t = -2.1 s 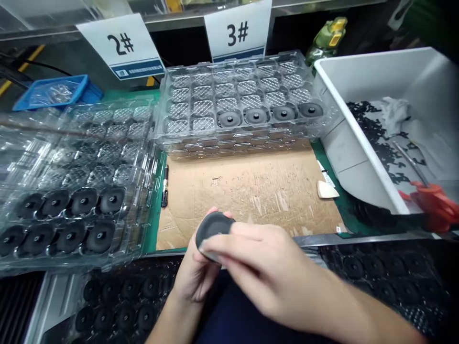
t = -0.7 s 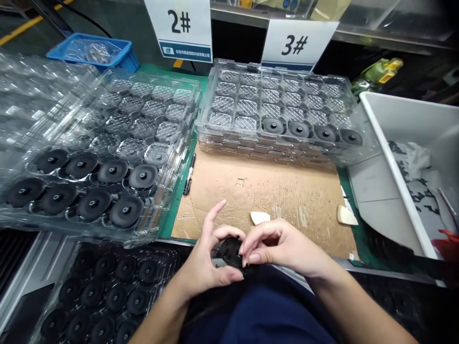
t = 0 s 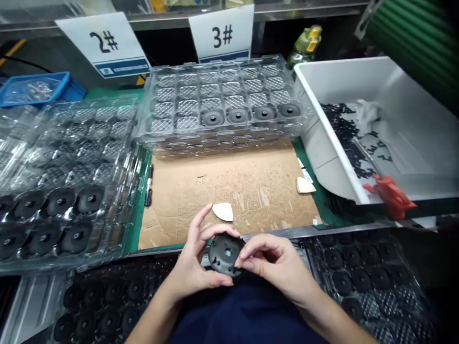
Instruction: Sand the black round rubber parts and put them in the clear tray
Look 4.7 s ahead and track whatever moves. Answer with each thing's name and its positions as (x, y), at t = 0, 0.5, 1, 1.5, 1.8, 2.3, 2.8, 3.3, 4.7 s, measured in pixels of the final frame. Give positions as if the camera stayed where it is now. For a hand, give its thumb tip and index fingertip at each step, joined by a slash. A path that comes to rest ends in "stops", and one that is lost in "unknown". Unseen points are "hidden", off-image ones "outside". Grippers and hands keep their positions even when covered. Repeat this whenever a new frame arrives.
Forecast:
black round rubber part: (227, 253) (293, 256) (306, 261) (293, 262) (291, 258) (285, 252) (286, 256) (290, 268) (399, 323)
left hand: (231, 287)/(209, 206) (301, 289)/(273, 209) (318, 296)/(292, 215) (291, 284)/(301, 231) (290, 280)/(303, 233) (287, 272)/(297, 229) (303, 296)/(279, 212) (306, 315)/(284, 219) (349, 329)/(351, 306)
right hand: (241, 268)/(241, 260) (312, 283)/(308, 271) (320, 275)/(314, 264) (302, 272)/(307, 274) (303, 265)/(304, 269) (300, 260)/(307, 265) (303, 270)/(303, 273) (306, 280)/(318, 289) (403, 320)/(400, 319)

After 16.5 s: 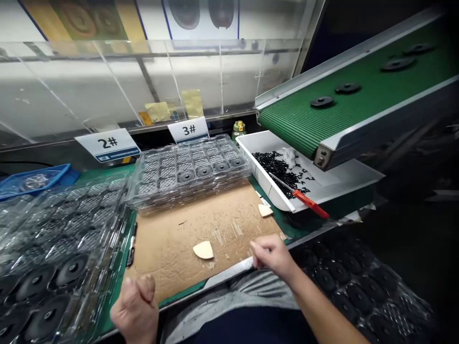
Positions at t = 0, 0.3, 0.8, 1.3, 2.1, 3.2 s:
left hand: (140, 273)/(149, 299) (146, 268)/(156, 291) (167, 244)/(175, 259) (169, 246)/(178, 259) (180, 253)/(177, 238) unknown
right hand: (248, 243)/(257, 270) (222, 246)/(238, 261) (201, 269)/(215, 275) (202, 271)/(214, 280) unknown

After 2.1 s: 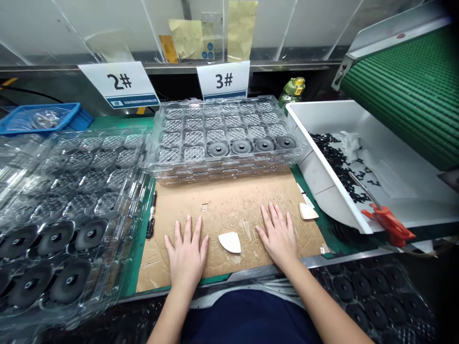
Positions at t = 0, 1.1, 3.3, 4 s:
black round rubber part: outside outside (321, 233) (219, 306)

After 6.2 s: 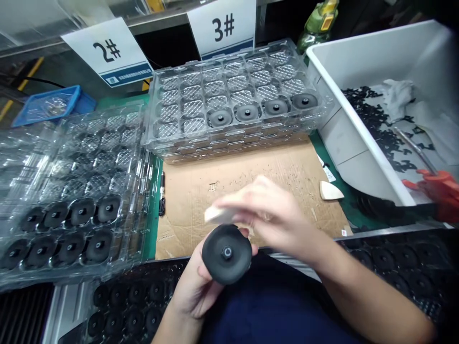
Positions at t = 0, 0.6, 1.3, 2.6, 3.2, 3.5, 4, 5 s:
white wedge-shaped sanding sponge: (219, 214) (246, 197) (237, 210) (223, 201) (199, 276) (183, 271) (231, 204) (213, 266)
black round rubber part: hidden (206, 247) (206, 237) (214, 261) (214, 244) (214, 239) (199, 246) (205, 250)
right hand: (238, 222)/(218, 219) (250, 204)/(243, 197) (240, 217)/(225, 212) (236, 216)/(215, 207) (245, 270)/(209, 262) (212, 271)/(188, 264) (238, 210)/(220, 203) (233, 270)/(205, 262)

